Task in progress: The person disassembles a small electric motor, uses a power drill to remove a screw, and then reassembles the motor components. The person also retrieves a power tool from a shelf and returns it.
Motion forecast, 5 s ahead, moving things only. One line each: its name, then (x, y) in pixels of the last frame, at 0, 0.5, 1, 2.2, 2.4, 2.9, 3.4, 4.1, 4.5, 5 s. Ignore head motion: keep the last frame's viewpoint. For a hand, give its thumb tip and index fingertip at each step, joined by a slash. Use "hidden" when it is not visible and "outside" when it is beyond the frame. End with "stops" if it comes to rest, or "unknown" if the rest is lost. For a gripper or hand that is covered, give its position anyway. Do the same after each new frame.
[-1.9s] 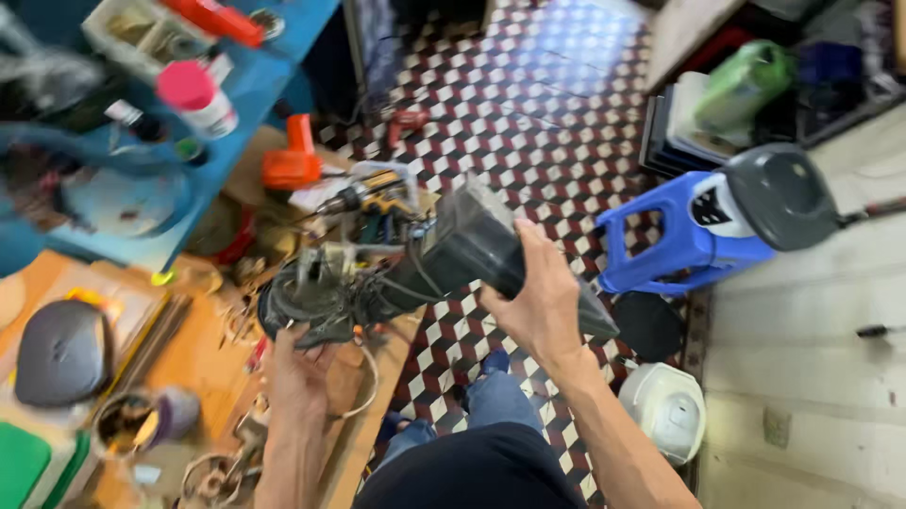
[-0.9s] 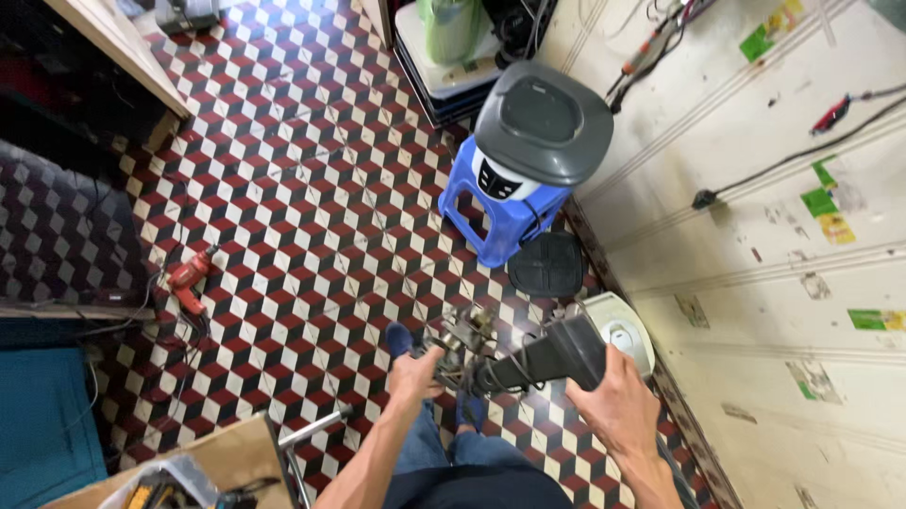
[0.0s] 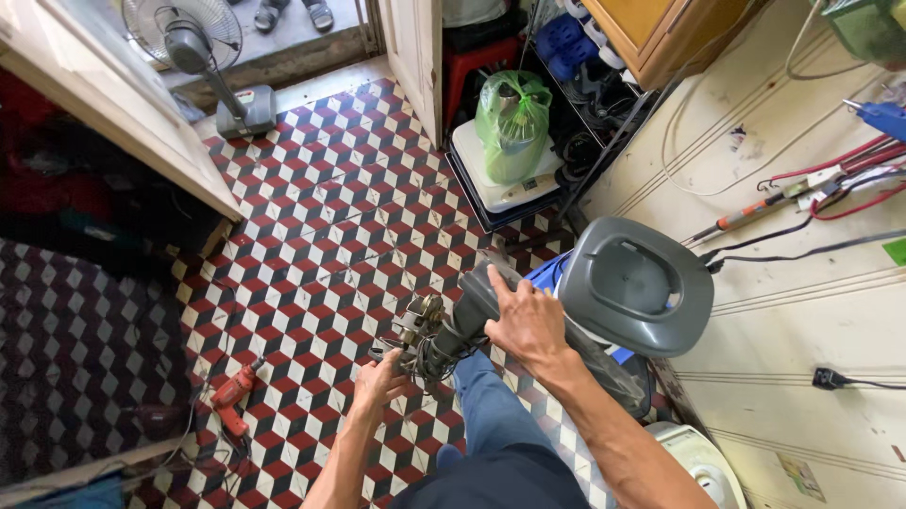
dark grey fan stand with exposed motor and wrapped cord: (478, 311) (488, 170) (504, 151) (485, 91) (485, 91) (485, 91) (485, 91) (485, 91) hidden hidden
left hand: (396, 353)/(396, 364) (426, 245)/(412, 248) (421, 231)/(412, 239) (367, 134)/(393, 167) (374, 145)/(385, 158) (394, 83)/(412, 112) (480, 324)/(484, 346) outside outside outside
right hand: (500, 322)/(494, 265) (505, 186)/(509, 155) (522, 161)/(532, 138) (425, 166)/(423, 203) (433, 147)/(440, 167) (388, 25)/(422, 26) (445, 365)/(454, 382) outside outside outside

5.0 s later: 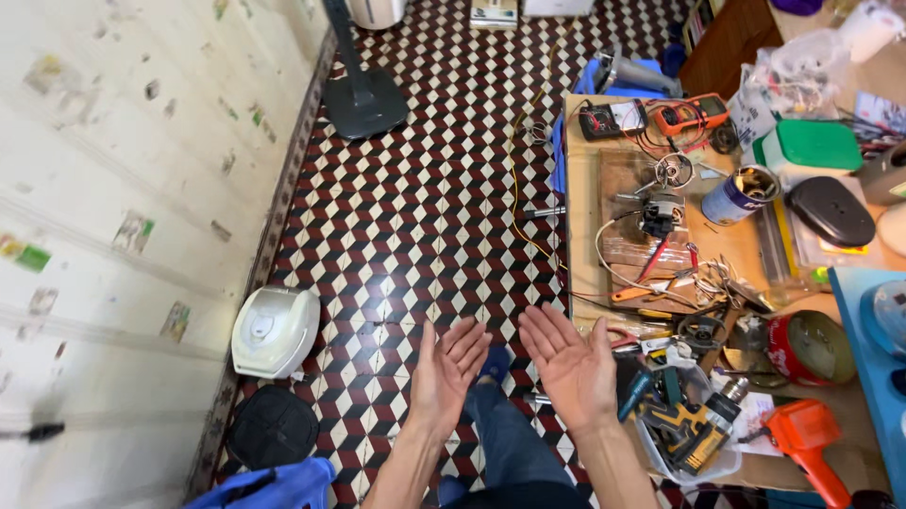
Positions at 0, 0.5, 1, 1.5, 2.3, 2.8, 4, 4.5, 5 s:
left hand: (427, 328)/(472, 324) (497, 155)/(542, 170) (573, 73)/(602, 92) (646, 93)/(649, 110) (658, 139)/(653, 151) (645, 152)/(640, 160) (713, 92)/(709, 123) (696, 113)/(687, 126) (731, 91)/(728, 118)
right hand: (605, 319)/(543, 310) (629, 188)/(583, 185) (662, 133)/(628, 131) (698, 141)/(673, 143) (664, 153)/(650, 157) (655, 151)/(646, 159) (732, 136)/(708, 134) (702, 139)/(691, 140) (739, 67)/(748, 86)

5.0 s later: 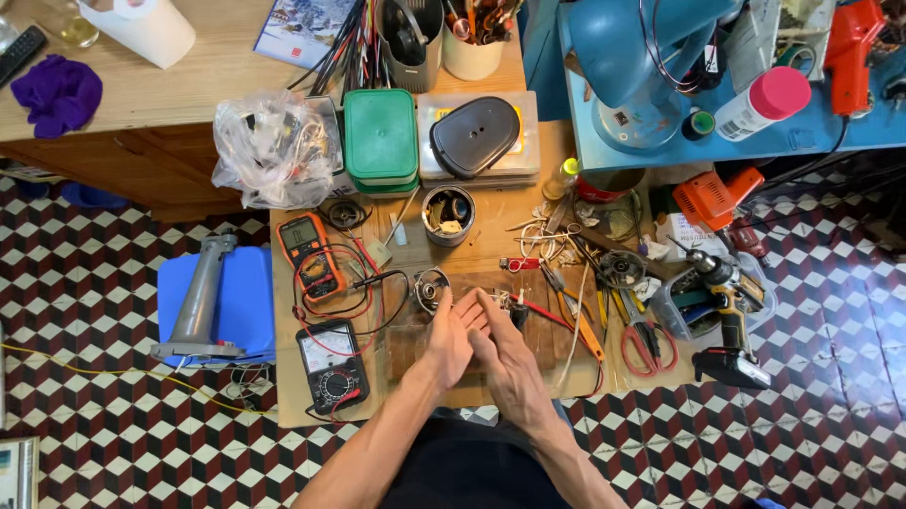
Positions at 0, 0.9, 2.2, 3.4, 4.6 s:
left hand: (448, 292)/(485, 293) (456, 272)/(496, 259) (511, 282)/(512, 260) (472, 278)/(461, 236) (332, 354)/(149, 307)
right hand: (486, 344)/(492, 307) (479, 309)/(471, 276) (527, 322)/(531, 293) (523, 255)/(531, 219) (357, 371)/(366, 259)

